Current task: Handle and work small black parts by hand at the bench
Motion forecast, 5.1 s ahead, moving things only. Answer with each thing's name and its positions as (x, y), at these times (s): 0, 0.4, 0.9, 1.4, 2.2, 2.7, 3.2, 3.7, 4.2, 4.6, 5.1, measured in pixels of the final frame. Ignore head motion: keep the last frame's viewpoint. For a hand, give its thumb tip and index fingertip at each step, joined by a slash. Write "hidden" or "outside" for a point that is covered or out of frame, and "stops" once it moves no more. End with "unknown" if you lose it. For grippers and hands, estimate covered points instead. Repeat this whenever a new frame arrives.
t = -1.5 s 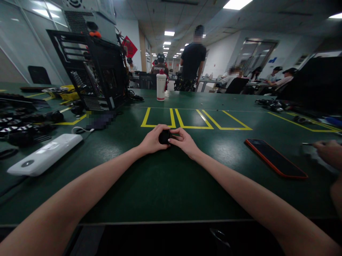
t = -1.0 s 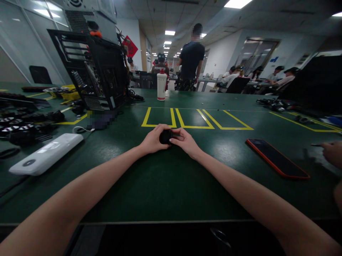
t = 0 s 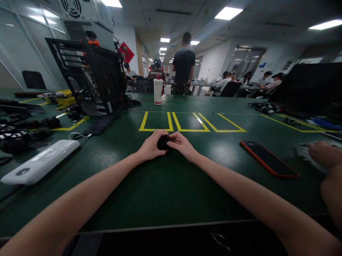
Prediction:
round black plastic housing: (164, 143) (167, 150) (166, 151) stops
left hand: (166, 150)/(169, 135) (170, 158)/(173, 142) (169, 161)/(172, 143) (168, 161)/(172, 144) (169, 162)/(172, 144) stops
right hand: (169, 145)/(170, 139) (172, 155)/(171, 144) (171, 153)/(170, 146) (172, 153)/(171, 146) (170, 157)/(169, 147) (170, 156)/(169, 147) (171, 155)/(171, 148) (171, 156)/(171, 150) (171, 157)/(171, 150) stops

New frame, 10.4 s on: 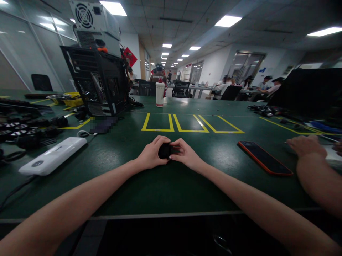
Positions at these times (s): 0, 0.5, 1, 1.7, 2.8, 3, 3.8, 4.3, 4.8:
round black plastic housing: (165, 151) (165, 151) (166, 150) (165, 151) (165, 150) (165, 150) (160, 141) (148, 189) (109, 204)
thin black ring: hidden hidden hidden hidden hidden hidden (184, 147) (185, 192) (128, 203)
left hand: (168, 159)/(171, 143) (168, 160)/(172, 143) (168, 160)/(171, 143) (168, 159)/(171, 143) (168, 159)/(171, 143) (168, 159)/(171, 143) (165, 146)/(165, 135) (150, 201)/(161, 174) (102, 219)/(117, 181)
right hand: (171, 158)/(172, 147) (171, 157)/(171, 146) (171, 154)/(171, 145) (171, 157)/(172, 147) (172, 156)/(171, 146) (171, 156)/(170, 145) (183, 151)/(182, 143) (188, 202)/(178, 178) (124, 225)/(123, 181)

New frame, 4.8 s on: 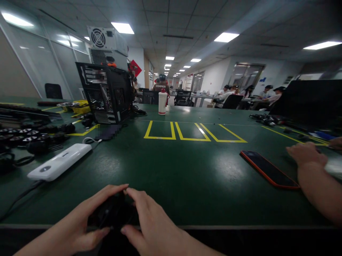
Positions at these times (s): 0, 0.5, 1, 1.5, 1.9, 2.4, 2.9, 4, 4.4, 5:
round black plastic housing: (111, 212) (103, 213) (91, 190) (82, 172) (167, 147) stops
thin black ring: (130, 212) (123, 210) (226, 196) (215, 180) hidden hidden hidden hidden hidden hidden
left hand: (102, 228)/(120, 189) (107, 219)/(118, 204) unknown
right hand: (124, 235)/(126, 189) (111, 229)/(122, 185) (217, 193)/(213, 181) (208, 180)/(203, 170) (171, 147)/(169, 144) (174, 146)/(172, 142) (172, 147)/(171, 142) (174, 149)/(172, 143) (174, 152)/(173, 144) (173, 152)/(173, 145)

